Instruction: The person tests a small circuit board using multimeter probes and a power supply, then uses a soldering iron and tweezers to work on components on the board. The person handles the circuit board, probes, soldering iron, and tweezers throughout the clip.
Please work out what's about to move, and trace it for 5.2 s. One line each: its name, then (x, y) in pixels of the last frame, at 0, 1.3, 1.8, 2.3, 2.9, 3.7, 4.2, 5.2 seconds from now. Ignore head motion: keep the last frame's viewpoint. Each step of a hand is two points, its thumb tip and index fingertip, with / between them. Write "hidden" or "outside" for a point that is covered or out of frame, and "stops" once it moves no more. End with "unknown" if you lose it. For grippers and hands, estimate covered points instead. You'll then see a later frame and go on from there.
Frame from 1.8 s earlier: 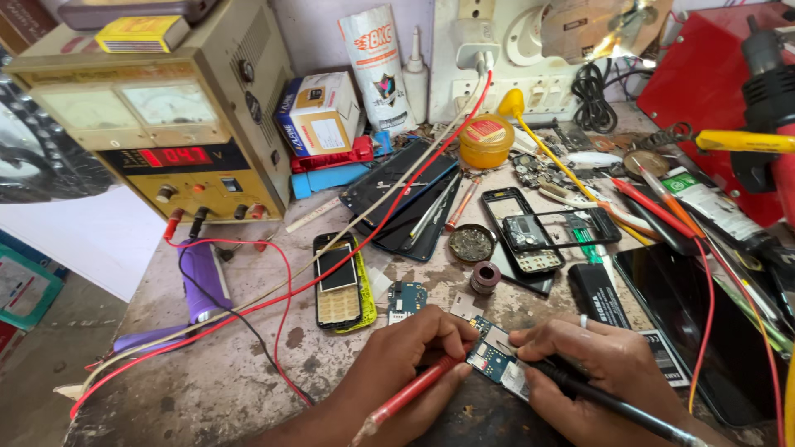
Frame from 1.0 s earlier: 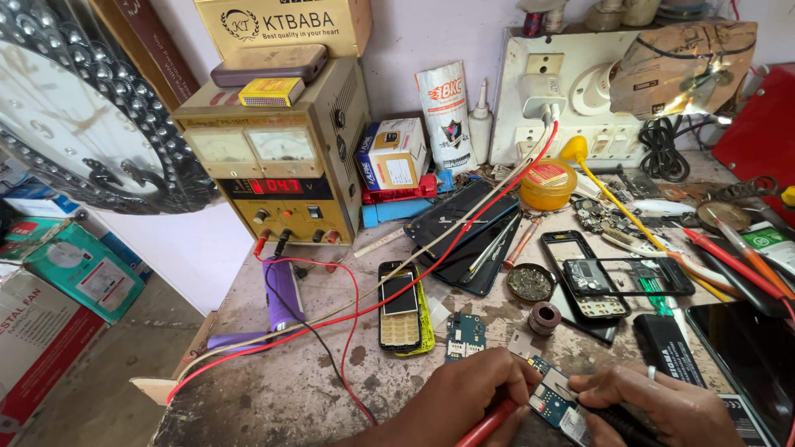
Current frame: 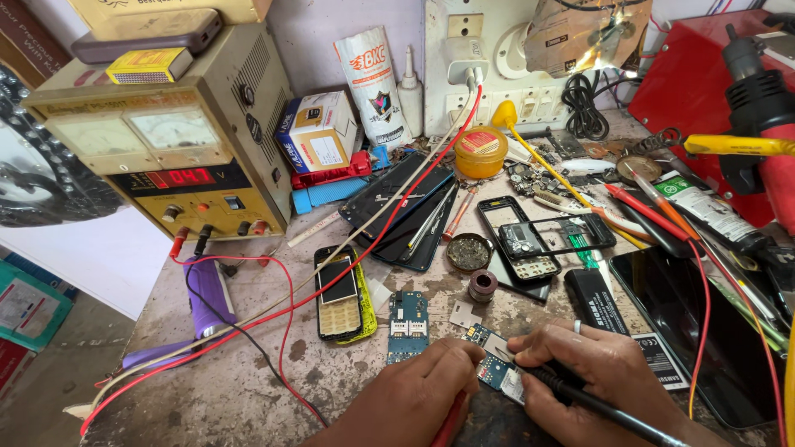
phone circuit board with white label: (497, 364) (490, 344) stops
left hand: (468, 396)/(465, 373) (467, 375)/(462, 353) (467, 380)/(464, 357) (468, 378)/(469, 354) (468, 378)/(471, 355) (468, 380)/(463, 360) (467, 379)/(459, 359) (466, 382)/(453, 369)
right hand: (523, 382)/(527, 363) (531, 352)/(526, 346) (531, 356)/(525, 344) (531, 346)/(524, 339) (530, 346)/(527, 336) (533, 352)/(524, 339) (536, 350)/(528, 341) (535, 355)/(529, 346)

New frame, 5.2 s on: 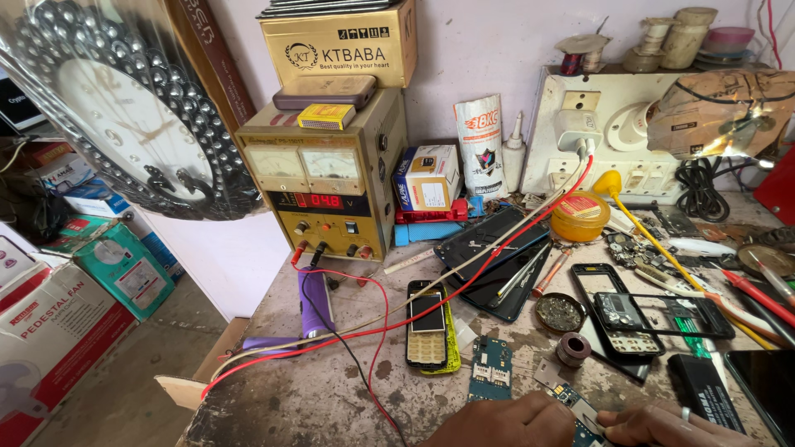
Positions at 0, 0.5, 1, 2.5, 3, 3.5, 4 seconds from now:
red test probe: hidden hidden hidden outside outside outside (538, 368)
phone circuit board with white label: (581, 415) (585, 423) (587, 423) outside outside outside outside
left hand: (560, 446)/(547, 429) (558, 445)/(553, 430) (560, 445)/(556, 432) outside/(571, 439) outside/(568, 441) outside/(577, 417) (573, 422)/(562, 392)
right hand: (627, 445)/(620, 434) outside/(623, 442) outside/(624, 440) outside/(627, 427) outside outside outside

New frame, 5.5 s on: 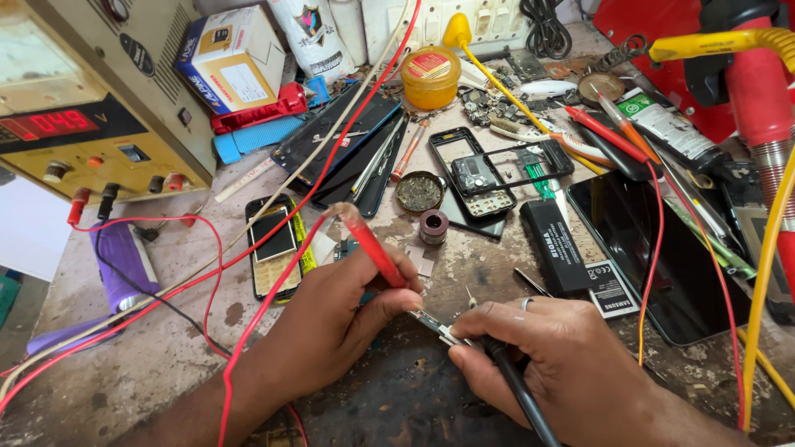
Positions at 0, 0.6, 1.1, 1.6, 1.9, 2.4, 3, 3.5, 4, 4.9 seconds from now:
red test probe: (374, 251) (368, 259) (384, 267) (394, 261) (406, 253) (419, 242) (417, 240) (411, 241) (405, 229) (409, 220)
black test probe: (518, 389) (521, 387) (520, 373) (583, 353) (602, 231) (589, 248) (580, 247) (576, 241) (574, 209) (577, 198)
phone circuit board with white label: (450, 334) (452, 330) (469, 335) (476, 341) (468, 347) (459, 353) (457, 347) (452, 326) (447, 293) (440, 293)
left hand: (414, 303)/(404, 280) (415, 301)/(411, 281) (420, 304)/(415, 281) (420, 304)/(416, 274) (421, 306)/(415, 275) (420, 311)/(419, 266) (418, 314)/(414, 274) (407, 300)/(404, 267) (400, 305)/(394, 255) (389, 288)/(362, 288)
right hand: (464, 363)/(462, 333) (466, 358)/(465, 331) (463, 368)/(469, 316) (518, 319)/(505, 256) (532, 300)/(506, 303) (493, 309)/(504, 262) (490, 302)/(504, 255) (492, 284)/(512, 241) (498, 265)/(505, 220) (489, 254)/(513, 218)

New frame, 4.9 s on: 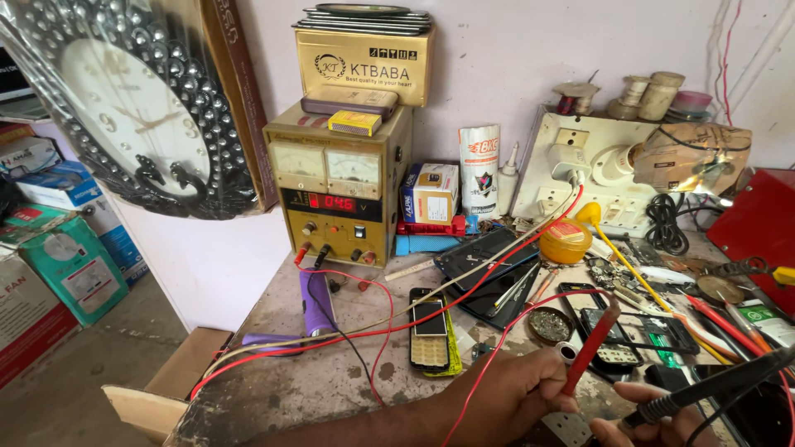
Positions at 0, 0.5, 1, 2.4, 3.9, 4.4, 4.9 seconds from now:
phone circuit board with white label: (571, 430) (575, 430) (582, 442) outside (583, 443) stops
left hand: (560, 397)/(542, 388) (567, 397)/(565, 403) (549, 397)/(578, 401) (555, 430)/(589, 405) (551, 439)/(589, 404) (544, 428)/(589, 405) (551, 437)/(590, 400)
right hand: (607, 415)/(636, 386) (607, 415)/(632, 385) (610, 428)/(635, 394) (603, 428)/(625, 401) (613, 422)/(637, 385) (602, 430)/(626, 402) (603, 431)/(624, 395)

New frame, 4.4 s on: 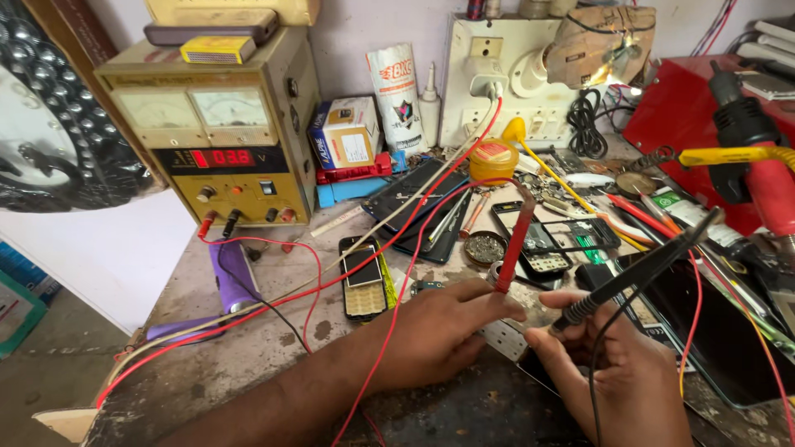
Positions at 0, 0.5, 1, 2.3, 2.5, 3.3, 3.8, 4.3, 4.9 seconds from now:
red test probe: (514, 247) (514, 244) (507, 237) (499, 228) (504, 236) stops
black test probe: (636, 273) (635, 270) (627, 268) (611, 264) stops
phone circuit board with white label: (522, 351) (521, 347) (519, 345) (509, 336) stops
left hand: (479, 345)/(518, 314) (487, 352)/(519, 309) (494, 349)/(517, 303) (482, 337)/(506, 296) (482, 341)/(509, 301) stops
right hand: (533, 333)/(553, 302) (534, 334)/(550, 297) (531, 330)/(549, 293) (531, 319)/(544, 290) (535, 316)/(552, 281) (536, 309)/(550, 284) (536, 310)/(551, 287) (537, 313)/(549, 293) (537, 317)/(548, 292)

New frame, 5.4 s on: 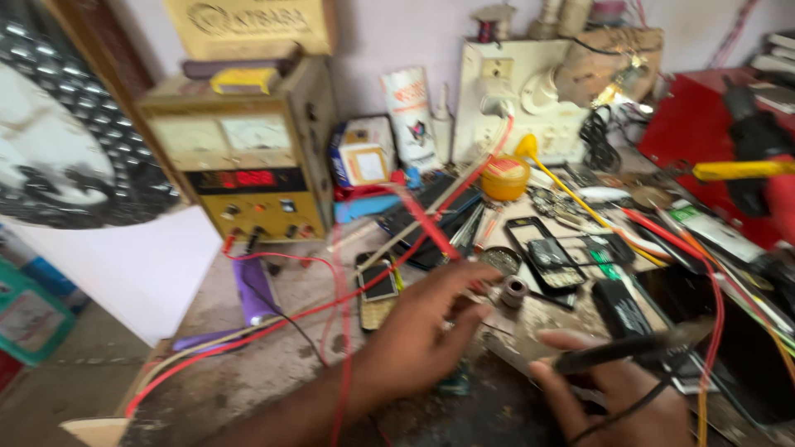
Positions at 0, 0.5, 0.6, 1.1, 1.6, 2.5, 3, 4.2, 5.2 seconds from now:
red test probe: (426, 223) (430, 251) (435, 248) (359, 268) (290, 286) (354, 305) stops
black test probe: (621, 350) outside outside (443, 285) (321, 314) (350, 314) stops
phone circuit board with white label: (519, 360) (512, 381) (511, 386) (539, 395) stops
black phone battery: (620, 310) (620, 310) (620, 310) (620, 310) (620, 310) (581, 295) (552, 279) stops
left hand: (485, 313)/(492, 274) (490, 323)/(496, 287) (492, 322)/(496, 294) (487, 300)/(496, 313) (299, 316)/(321, 278) (527, 340)/(524, 292) (552, 331)/(549, 313) (541, 321)/(542, 317) (549, 313)/(557, 296)
right hand: (538, 370)/(552, 334) (541, 441)/(520, 404) (550, 428)/(525, 400) (504, 393)/(498, 338) (561, 380)/(573, 326) (608, 349)/(604, 291) (587, 348)/(593, 312) (568, 341)/(578, 301) (619, 346)/(581, 307)

